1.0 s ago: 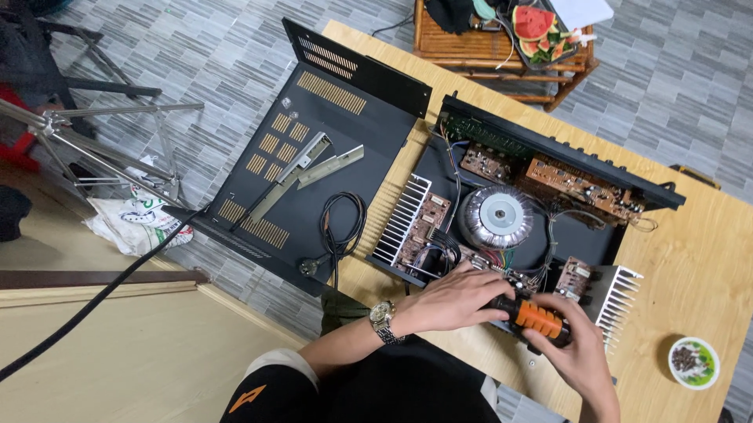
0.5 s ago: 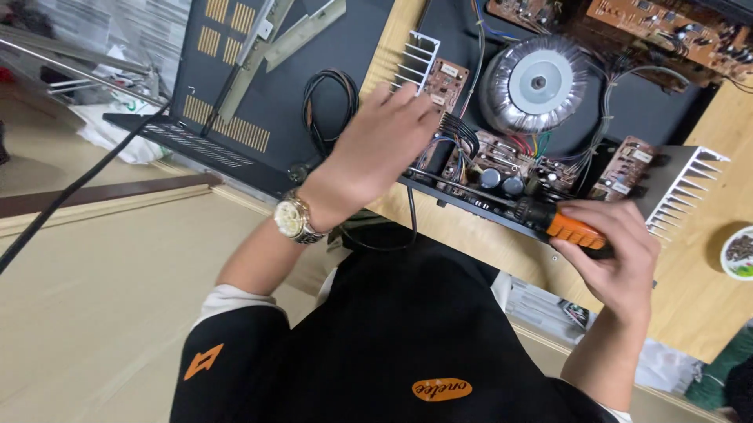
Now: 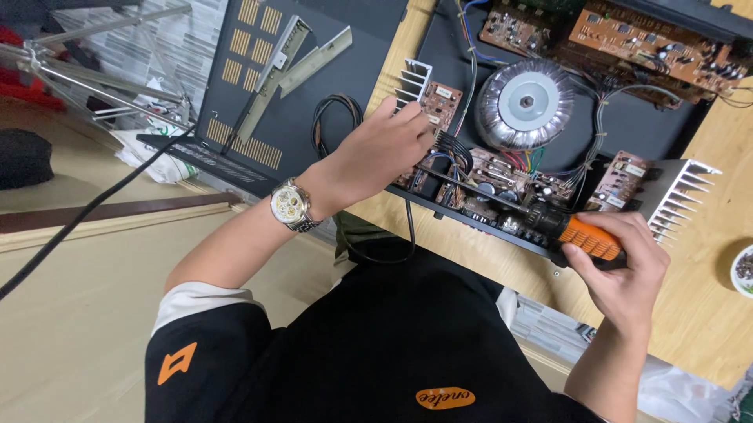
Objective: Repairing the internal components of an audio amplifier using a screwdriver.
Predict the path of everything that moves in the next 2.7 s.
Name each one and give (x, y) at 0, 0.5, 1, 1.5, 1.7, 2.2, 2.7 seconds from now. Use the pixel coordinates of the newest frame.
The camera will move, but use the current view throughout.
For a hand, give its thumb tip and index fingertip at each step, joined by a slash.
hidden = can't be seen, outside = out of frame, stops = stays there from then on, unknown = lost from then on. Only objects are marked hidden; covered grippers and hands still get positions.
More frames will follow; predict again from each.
orange and black screwdriver: (555, 223) (571, 221) (574, 216) (573, 217) (569, 216) (551, 208) (545, 197)
left hand: (404, 138)/(408, 149) (399, 131)/(411, 135) (323, 46)/(324, 48) (327, 45)/(330, 44) (323, 26)/(327, 28) (472, 232)/(488, 191) (514, 231)/(530, 188)
right hand: (565, 239)/(583, 220) (583, 235)/(601, 215) (583, 231)/(602, 211) (584, 230)/(601, 211) (580, 232)/(598, 212) (566, 223)/(579, 203) (565, 212)/(573, 191)

